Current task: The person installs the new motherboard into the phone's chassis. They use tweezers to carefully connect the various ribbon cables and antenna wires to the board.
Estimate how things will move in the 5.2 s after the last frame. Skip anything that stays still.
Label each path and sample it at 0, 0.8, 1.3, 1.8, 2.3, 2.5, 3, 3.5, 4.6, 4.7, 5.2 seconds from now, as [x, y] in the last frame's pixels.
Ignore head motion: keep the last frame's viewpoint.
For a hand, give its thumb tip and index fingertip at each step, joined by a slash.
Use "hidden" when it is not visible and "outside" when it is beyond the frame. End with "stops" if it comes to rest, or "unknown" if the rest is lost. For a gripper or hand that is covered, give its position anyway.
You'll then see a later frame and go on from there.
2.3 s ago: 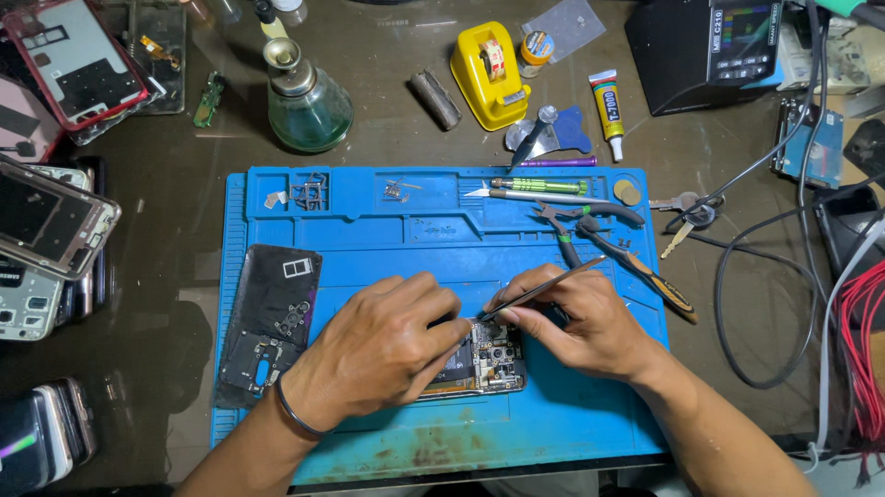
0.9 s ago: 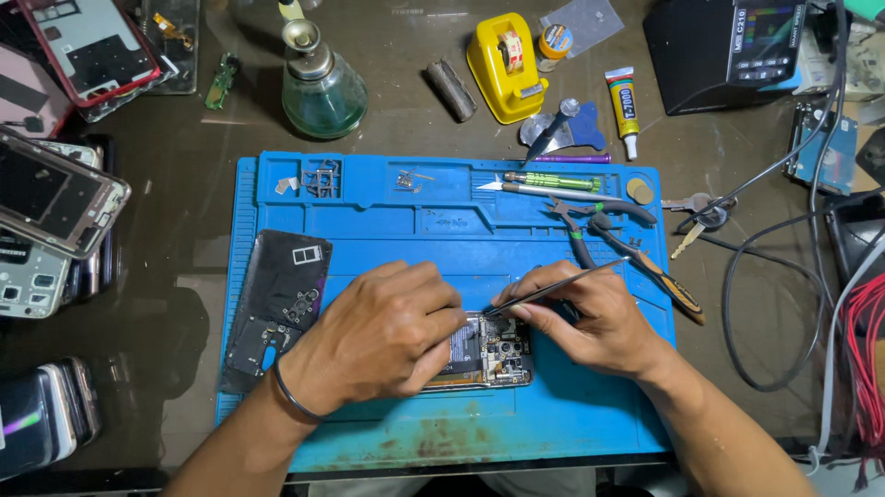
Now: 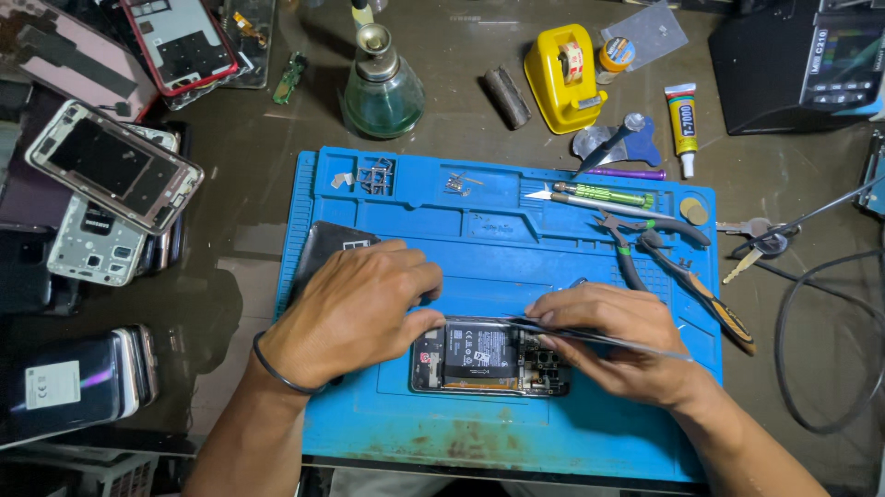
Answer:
silver metal tweezers: [597, 337] [598, 360] [591, 376] [578, 375] [564, 375] [567, 377] [584, 374] [607, 373] [623, 365] [638, 361] [776, 482]
left hand: [438, 323]/[421, 303] [465, 344]/[460, 317] [466, 341]/[460, 334] [465, 342]/[457, 336] [461, 340]/[444, 335] [461, 343]/[457, 331] [453, 340]/[467, 333] [463, 343]/[473, 333] [461, 341]/[477, 325] [469, 343]/[465, 334] [503, 357]/[492, 346]
right hand: [545, 339]/[545, 328] [546, 350]/[535, 337] [540, 349]/[525, 340] [538, 348]/[517, 338] [533, 350]/[509, 339] [535, 350]/[513, 338] [550, 349]/[527, 339] [561, 341]/[541, 336] [578, 349]/[554, 339] [581, 331]/[565, 321] [714, 441]/[702, 389]

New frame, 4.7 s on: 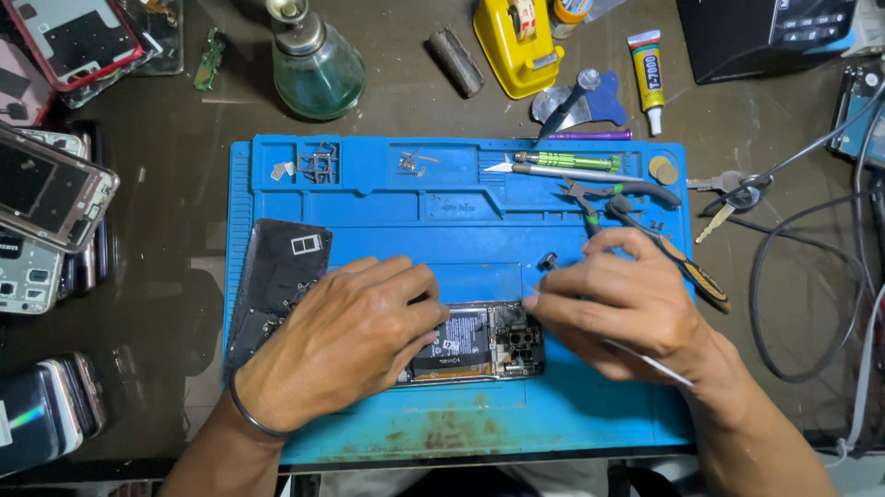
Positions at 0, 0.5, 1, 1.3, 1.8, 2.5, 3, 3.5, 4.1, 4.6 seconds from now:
silver metal tweezers: [606, 341] [749, 465] [623, 461] [631, 421] [606, 405] stops
left hand: [435, 334]/[428, 326] [469, 347]/[456, 338] [473, 423]/[485, 393] [482, 426]/[489, 389] [477, 428]/[490, 386] [483, 429]/[488, 382] [480, 436]/[493, 385] [487, 423]/[494, 388] stops
right hand: [545, 315]/[528, 305] [683, 427]/[670, 372] [570, 443]/[570, 423] [572, 412]/[566, 397] [555, 406]/[564, 394] stops

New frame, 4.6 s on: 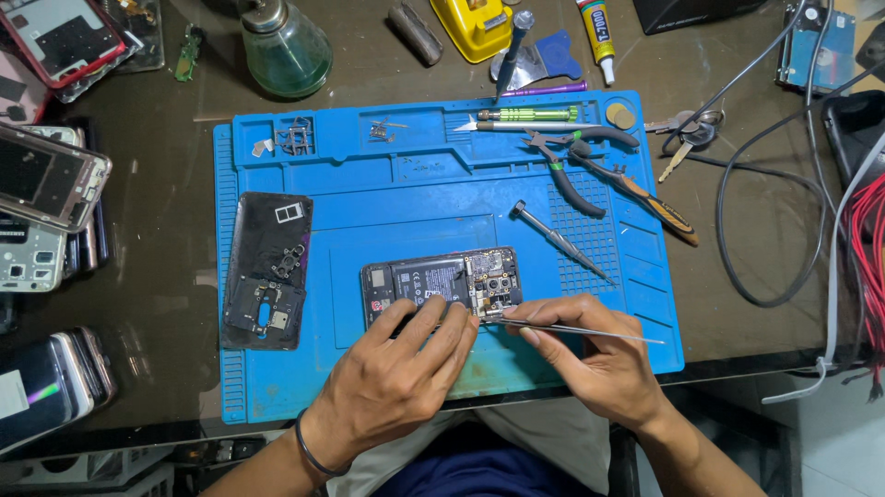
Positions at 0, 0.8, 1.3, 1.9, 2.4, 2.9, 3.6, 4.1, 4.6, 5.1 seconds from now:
silver metal tweezers: [573, 331] [583, 322] [599, 313] [632, 371] [601, 373] [575, 385] [537, 391] stops
left hand: [468, 349]/[474, 319] [461, 352]/[470, 318] [461, 353]/[476, 318] [420, 320]/[440, 288] [444, 339]/[449, 311] [464, 328]/[473, 300] [467, 332]/[468, 309] [481, 350]/[480, 311] [481, 344]/[477, 299] [481, 343]/[483, 300]
right hand: [525, 335]/[534, 325] [537, 331]/[543, 317] [550, 325]/[562, 307] [608, 363]/[573, 344] [573, 360]/[548, 305] [526, 365]/[530, 340] [496, 356]/[509, 341] stops

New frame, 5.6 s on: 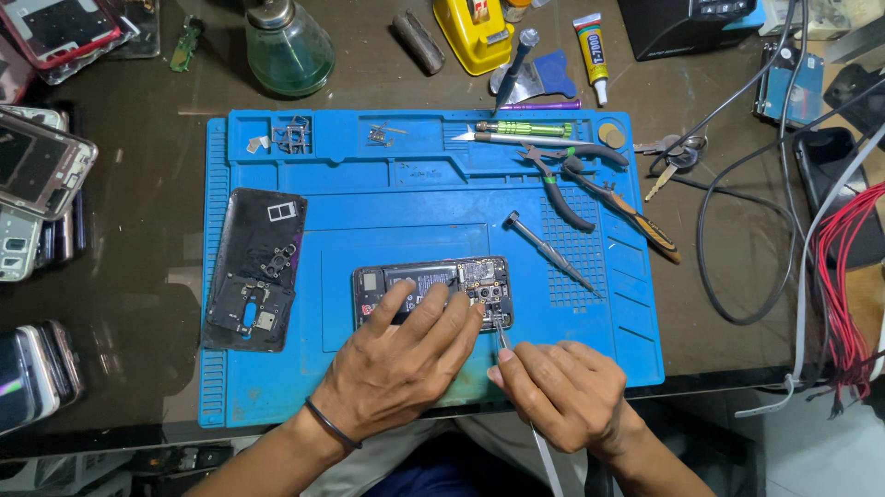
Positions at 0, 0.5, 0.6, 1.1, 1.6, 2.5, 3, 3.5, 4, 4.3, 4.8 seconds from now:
silver metal tweezers: [528, 411] [530, 417] [534, 418] [534, 415] [533, 415] [540, 414] [586, 338] [539, 339] [534, 339] [575, 349] [559, 346]
left hand: [466, 342]/[479, 309] [463, 354]/[463, 325] [456, 352]/[477, 306] [469, 354]/[478, 311] [476, 354]/[470, 322] [468, 363]/[477, 324] [441, 322]/[439, 261] [436, 336]/[419, 255] [430, 338]/[414, 261] [449, 353]/[440, 274] [460, 350]/[454, 286]
right hand: [489, 369]/[504, 359] [494, 379]/[506, 368] [496, 379]/[508, 368] [496, 380]/[509, 368] [496, 382]/[509, 368] [504, 383]/[512, 367] [557, 324]/[546, 315] [520, 332]/[515, 321] [520, 337]/[505, 316] [547, 348]/[541, 317] [532, 336]/[527, 327]

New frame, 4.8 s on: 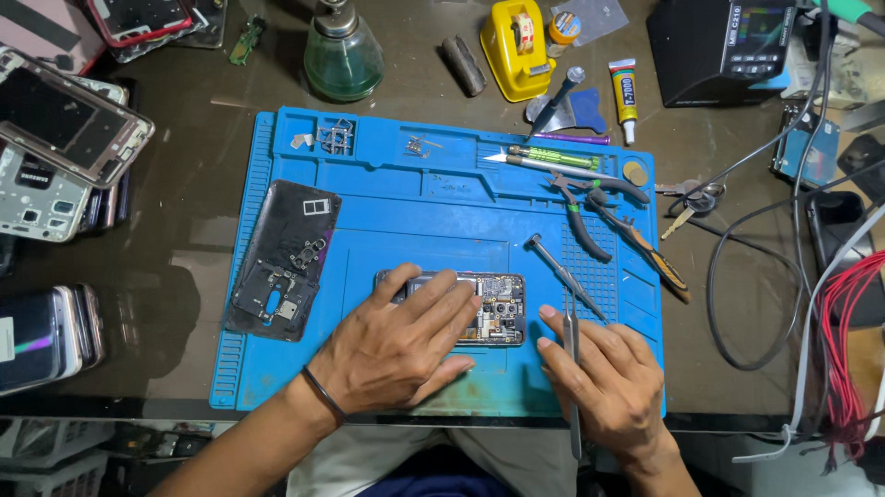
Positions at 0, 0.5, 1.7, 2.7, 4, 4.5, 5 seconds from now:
silver metal tweezers: [573, 367] [574, 373] [582, 373] stops
left hand: [475, 361]/[476, 298] [481, 343]/[482, 303] [489, 360]/[490, 312] [492, 368]/[485, 303] [481, 365]/[488, 303] stops
right hand: [547, 355]/[544, 345] [549, 359]/[545, 342] [558, 357]/[552, 344] [562, 362]/[552, 346] [561, 362]/[553, 344] [571, 369]/[555, 346] [574, 368]/[556, 348]

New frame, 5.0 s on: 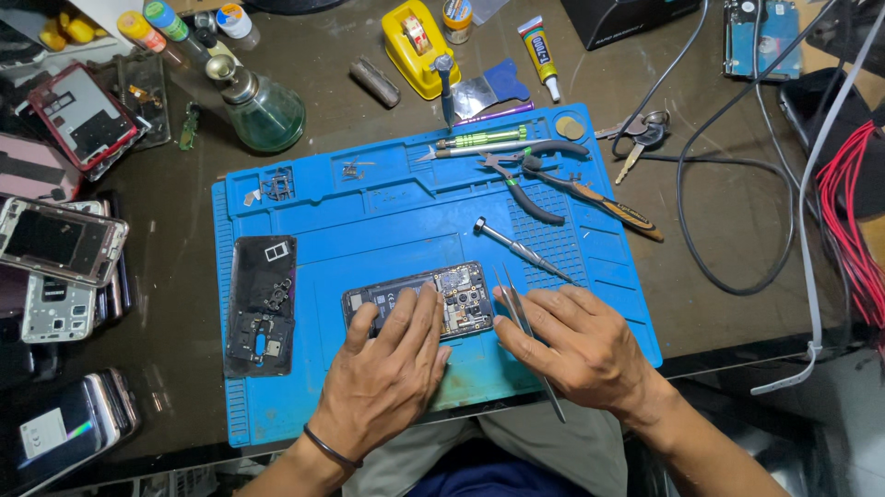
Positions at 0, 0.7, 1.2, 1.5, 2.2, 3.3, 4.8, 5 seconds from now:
left hand: [449, 349]/[439, 296] outside/[479, 411] unknown
right hand: [516, 337]/[498, 322] [515, 332]/[495, 316] [505, 339]/[478, 317] [505, 338]/[483, 318] [513, 331]/[498, 320] stops

